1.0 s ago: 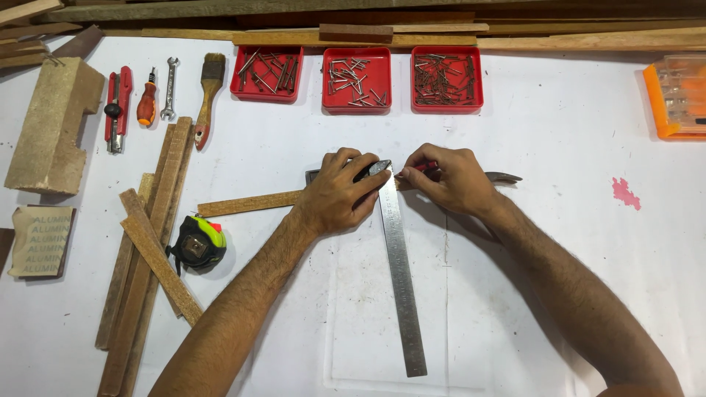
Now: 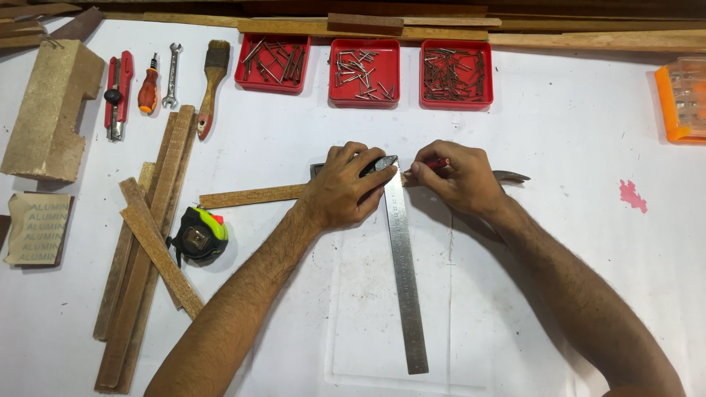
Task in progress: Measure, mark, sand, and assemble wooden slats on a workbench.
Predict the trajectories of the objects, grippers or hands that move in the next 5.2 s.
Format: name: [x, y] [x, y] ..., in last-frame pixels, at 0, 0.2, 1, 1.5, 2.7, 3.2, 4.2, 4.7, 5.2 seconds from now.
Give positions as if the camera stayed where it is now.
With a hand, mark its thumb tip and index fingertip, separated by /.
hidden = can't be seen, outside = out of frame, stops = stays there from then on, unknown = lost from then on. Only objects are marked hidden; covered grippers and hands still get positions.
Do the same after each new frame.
steel try square with dark handle: [400, 245] [399, 245] [408, 254] [425, 255] [684, 290] [678, 276] [647, 223] [651, 308] [651, 308]
red pencil: [435, 164] [428, 166] [449, 152] [455, 161] [689, 225] [702, 208] [673, 201] [438, 212] [249, 226]
long thin wooden slat: [303, 192] [302, 192] [321, 185] [321, 185] [321, 185] [321, 185] [343, 196] [357, 203] [337, 214]
left hand: [382, 190]/[394, 169] [381, 189]/[393, 168] [375, 182]/[380, 156] [377, 175]/[376, 147] [579, 254]/[582, 222] [607, 270]/[592, 231] [537, 261]/[528, 226] [360, 221]/[351, 202] [179, 232]/[149, 229]
right hand: [416, 168]/[418, 167] [411, 172]/[413, 167] [428, 149]/[419, 151] [430, 157]/[422, 161] [648, 222]/[661, 219] [649, 216]/[659, 213] [616, 217]/[637, 220] [418, 234]/[421, 206] [240, 263]/[235, 223]

